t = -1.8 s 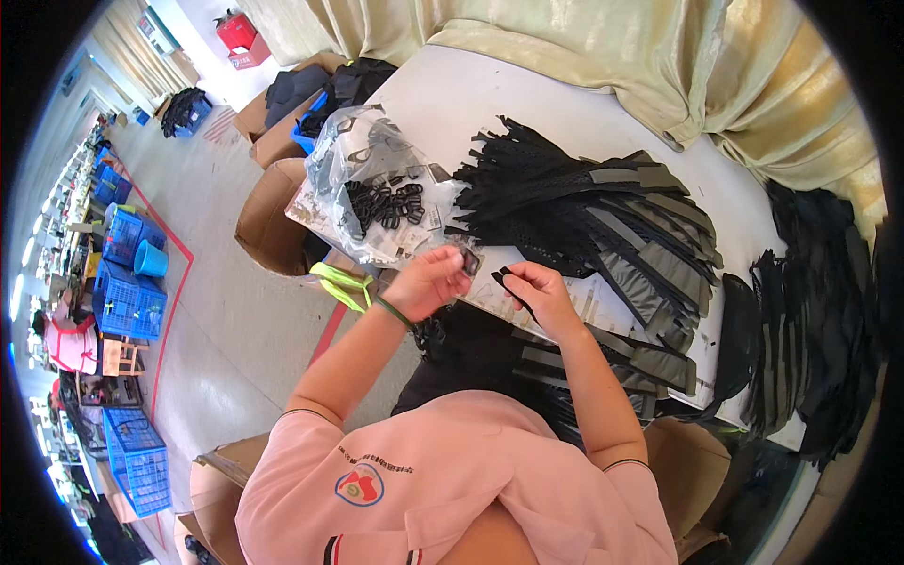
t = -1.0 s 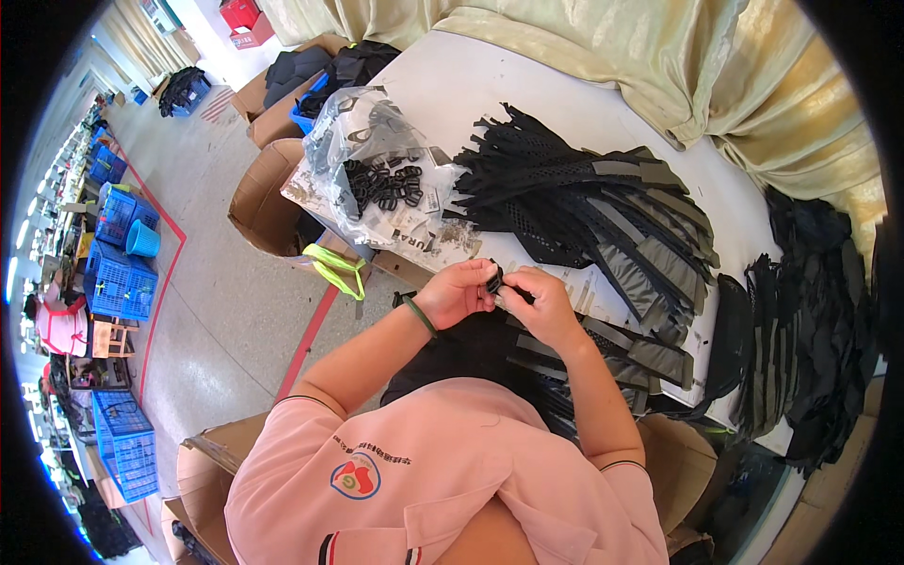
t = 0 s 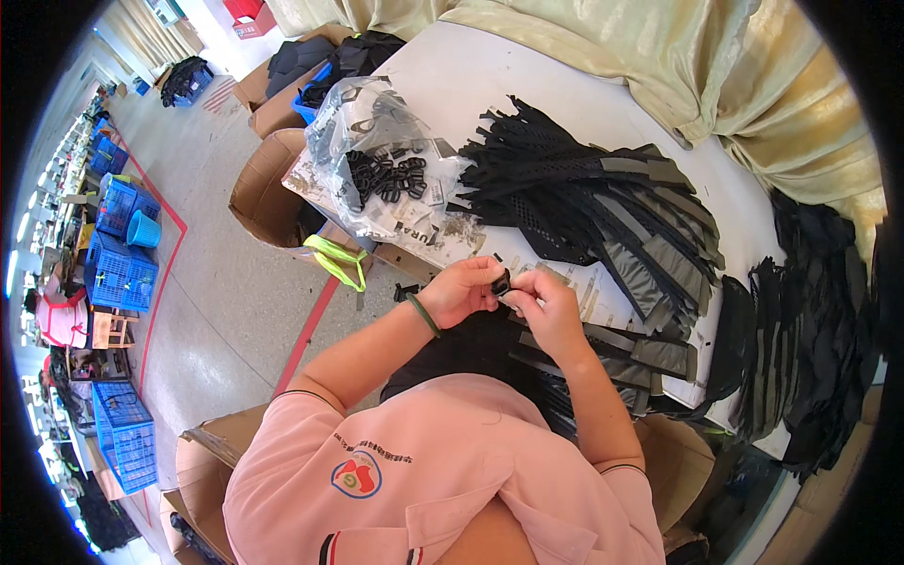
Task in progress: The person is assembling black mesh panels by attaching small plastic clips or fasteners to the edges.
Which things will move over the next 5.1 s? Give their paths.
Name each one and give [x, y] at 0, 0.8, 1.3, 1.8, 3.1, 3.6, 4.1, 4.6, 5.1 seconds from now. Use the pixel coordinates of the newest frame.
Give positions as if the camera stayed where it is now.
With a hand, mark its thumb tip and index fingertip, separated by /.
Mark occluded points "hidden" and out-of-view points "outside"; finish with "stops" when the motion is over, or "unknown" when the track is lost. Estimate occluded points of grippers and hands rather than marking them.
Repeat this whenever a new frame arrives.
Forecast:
black mesh panel with gray end: [593, 340] [598, 324] [601, 322] [608, 326] [561, 353] stops
black mesh panel with gray end: hidden hidden hidden hidden hidden hidden [600, 260] [612, 277] [601, 308]
small black plastic buckle: [500, 284] [518, 283] [525, 288] [527, 289] [472, 304] hidden hidden hidden hidden
left hand: [499, 265]/[497, 277] [516, 268]/[512, 270] [521, 287]/[521, 280] [524, 305]/[525, 289] [476, 316]/[471, 304] [502, 300]/[502, 298] [496, 220]/[511, 223] [513, 223]/[521, 230] [495, 243]/[497, 237]
right hand: [513, 297]/[519, 299] [516, 299]/[528, 288] [527, 293]/[548, 288] [548, 281]/[540, 269] [588, 265]/[591, 256] [628, 184]/[626, 173] [603, 287]/[599, 277] [581, 273]/[578, 257] [606, 304]/[610, 297]

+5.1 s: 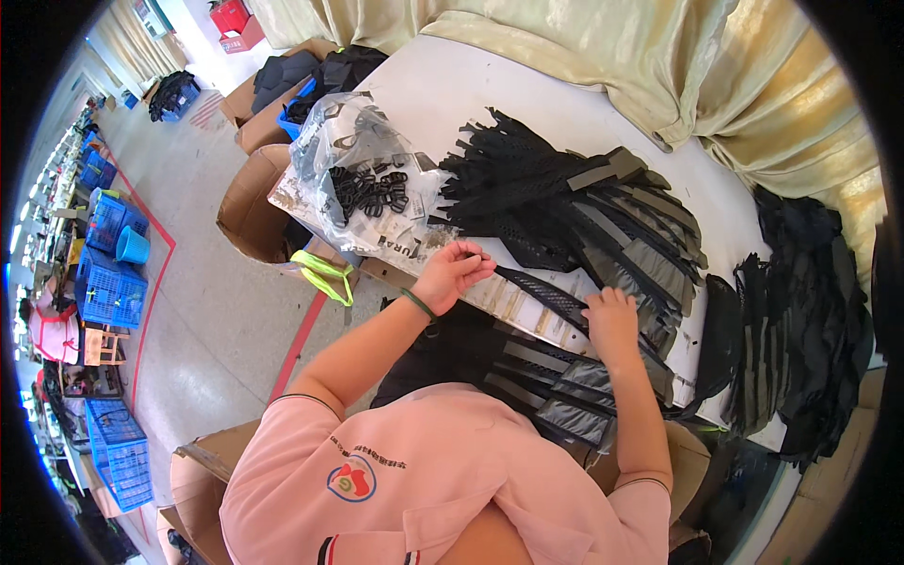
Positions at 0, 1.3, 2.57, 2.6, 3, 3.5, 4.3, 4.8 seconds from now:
black mesh panel with gray end: [583, 314] [575, 340] [582, 346] [582, 347] [582, 337] [583, 330] [586, 340] [534, 359]
small black plastic buckle: hidden [460, 249] [492, 277] [492, 275] [497, 278] [508, 289] [495, 314] hidden
left hand: [476, 255]/[478, 249] [463, 255]/[464, 247] [481, 279]/[487, 271] [480, 277]/[486, 268] [495, 273]/[496, 276] [498, 293]/[498, 287] [495, 333]/[498, 316] [475, 317]/[479, 306]
right hand: [588, 310]/[592, 303] [479, 283]/[473, 285] [500, 295]/[495, 282] [501, 297]/[494, 285] [501, 302]/[498, 295] [500, 303]/[520, 297] [521, 283]/[519, 285] [585, 192]/[584, 182]

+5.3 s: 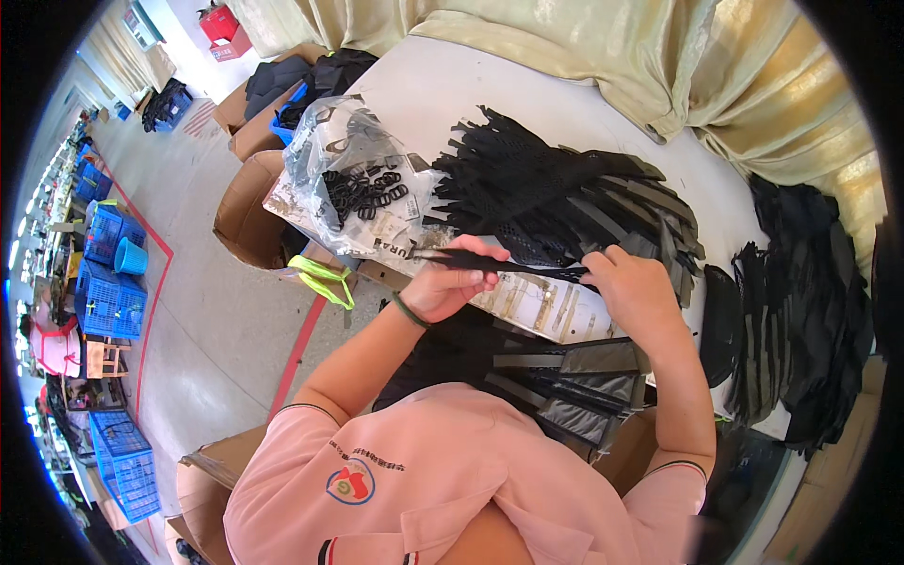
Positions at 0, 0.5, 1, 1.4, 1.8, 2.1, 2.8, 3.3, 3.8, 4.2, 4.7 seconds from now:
black mesh panel with gray end: [558, 273] [560, 310] [571, 326] stops
small black plastic buckle: hidden hidden hidden hidden hidden [397, 191] [425, 240] [466, 276] [473, 278] [479, 282] [484, 288]
left hand: [472, 273]/[479, 249] [457, 277]/[455, 273] [395, 199]/[389, 191] [396, 199]/[391, 190] [399, 206]/[388, 195] [402, 202]/[391, 197] [418, 227]/[425, 231] [457, 262]/[468, 269] [464, 263]/[475, 271] [474, 268]/[472, 276] [478, 269]/[483, 275]
right hand: [591, 285]/[601, 277] [525, 303]/[530, 277] [473, 280]/[466, 273] [473, 271]/[467, 271] [468, 278]/[462, 274] [470, 274]/[467, 271] [478, 276]/[474, 273] [480, 286]/[474, 284] [487, 287]/[481, 285] [489, 295]/[491, 291] [493, 292]/[490, 283]

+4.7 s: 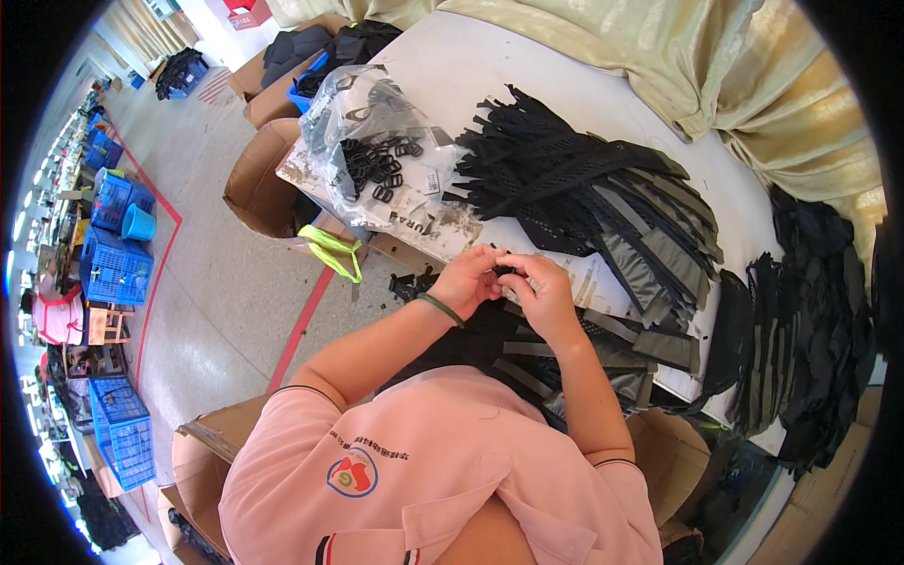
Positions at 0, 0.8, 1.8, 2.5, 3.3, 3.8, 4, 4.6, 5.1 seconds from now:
black mesh panel with gray end: [593, 316] [600, 313] [553, 335] [553, 335] [553, 335] hidden hidden hidden hidden
black mesh panel with gray end: hidden hidden [588, 168] [568, 256] [577, 315] [585, 311] [585, 308] [594, 319] [601, 322]
small black plastic buckle: [501, 270] [523, 267] hidden hidden hidden hidden hidden hidden hidden
small black plastic buckle: hidden hidden [385, 192] [385, 192] [385, 192] [385, 192] [385, 195] [465, 241] [486, 260]
left hand: [497, 250]/[502, 256] [515, 282]/[514, 275] [442, 281]/[438, 249] [467, 225]/[467, 218] [465, 253]/[455, 252] [439, 222]/[431, 211] [391, 205]/[383, 190] [455, 231]/[459, 235] [477, 245]/[486, 255]
right hand: [512, 275]/[509, 266] [516, 279]/[534, 275] [583, 188]/[580, 164] [591, 261]/[598, 251] [601, 330]/[626, 317] [480, 262]/[475, 250] [480, 258]/[475, 252] [490, 257]/[487, 257] [502, 269]/[495, 273]

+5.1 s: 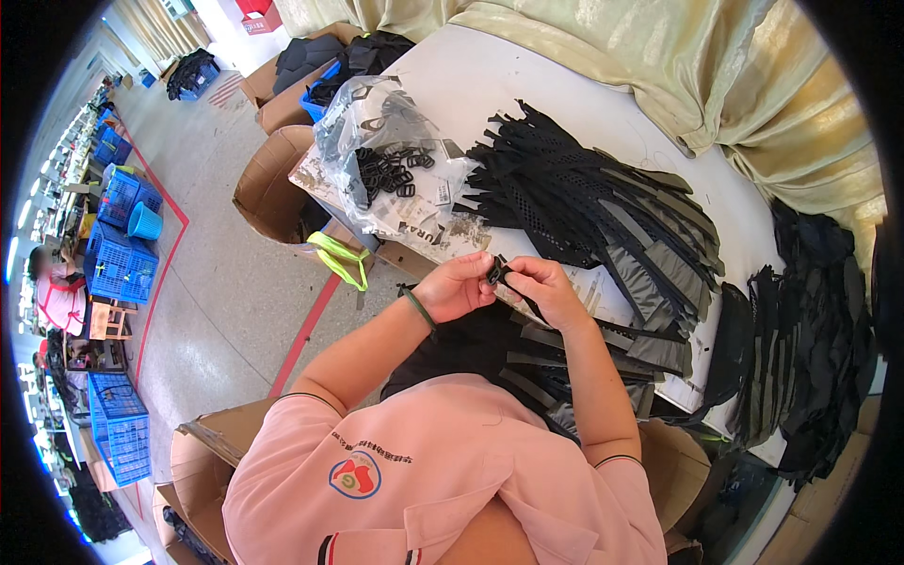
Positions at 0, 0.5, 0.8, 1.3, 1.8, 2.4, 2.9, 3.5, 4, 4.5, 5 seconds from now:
black mesh panel with gray end: [605, 332] [600, 328] [598, 328] [601, 329] [603, 318] [604, 315] [608, 321] [570, 312] [570, 312] [570, 312] hidden
black mesh panel with gray end: hidden hidden hidden hidden hidden hidden [571, 254] [570, 258] [572, 294] [593, 290] [586, 309]
small black plastic buckle: [496, 270] [495, 276] [496, 272] [504, 271] [519, 277] [526, 286] [514, 316] hidden hidden hidden hidden
left hand: [486, 256]/[495, 265] [493, 261]/[495, 270] [495, 259]/[497, 268] [503, 257]/[507, 261] [512, 266]/[510, 266] [521, 297]/[525, 283] [511, 335]/[512, 314] [494, 276]/[500, 271] [472, 201]/[486, 205] [429, 218]/[435, 218] [458, 270]/[467, 250]
right hand: [510, 279]/[503, 283] [508, 293]/[509, 288] [510, 283]/[512, 279] [515, 281]/[515, 272] [515, 289]/[533, 279] [531, 279]/[552, 279] [539, 291]/[537, 294] [579, 274]/[584, 260] [596, 308]/[600, 292] [643, 322]/[648, 319] [499, 279]/[508, 248]

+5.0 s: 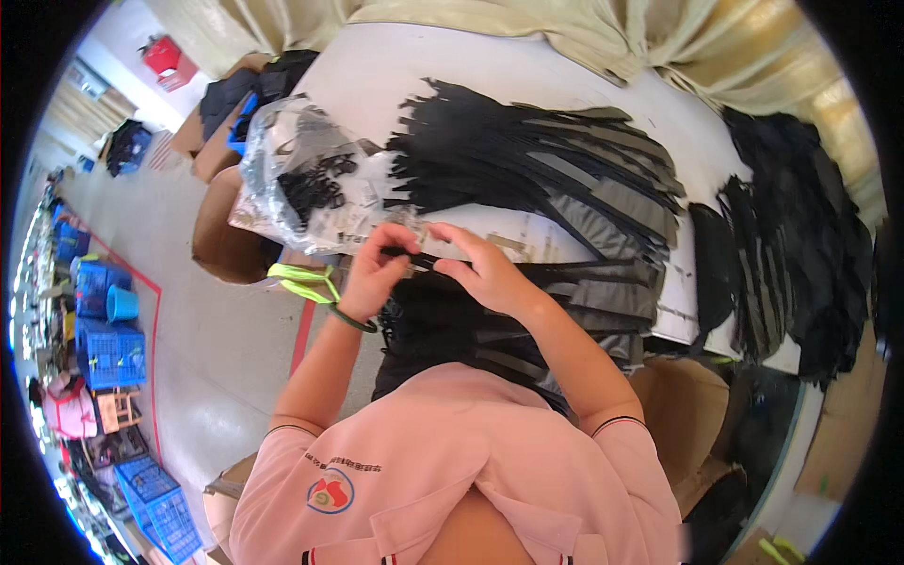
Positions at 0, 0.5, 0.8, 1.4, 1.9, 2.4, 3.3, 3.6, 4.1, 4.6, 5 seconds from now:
black mesh panel with gray end: [544, 273] [545, 279] [551, 278] [554, 280] [548, 280] [544, 278] [553, 277] [555, 277] [567, 279] [513, 281] [513, 281]
black mesh panel with gray end: hidden hidden hidden hidden hidden hidden hidden hidden hidden [586, 192] [540, 243]
small black plastic buckle: hidden [350, 197] [348, 194] [418, 254] [432, 264] [441, 264] [468, 261] [474, 267] [485, 287] hidden hidden
left hand: [408, 264]/[411, 242] [356, 204]/[351, 188] [358, 195]/[354, 193] [410, 256]/[416, 242] [423, 260]/[435, 244] [435, 256]/[441, 240] [460, 260]/[456, 253] [476, 285]/[471, 260] [483, 299]/[485, 283] [410, 273]/[392, 257] [485, 220]/[505, 229]
right hand: [448, 263]/[449, 230] [427, 246]/[420, 241] [435, 237]/[429, 233] [448, 252]/[443, 252] [448, 268]/[442, 272] [450, 272]/[443, 258] [469, 271]/[487, 260] [475, 265]/[497, 255] [490, 253]/[489, 256] [585, 198]/[589, 187] [566, 282]/[562, 274]

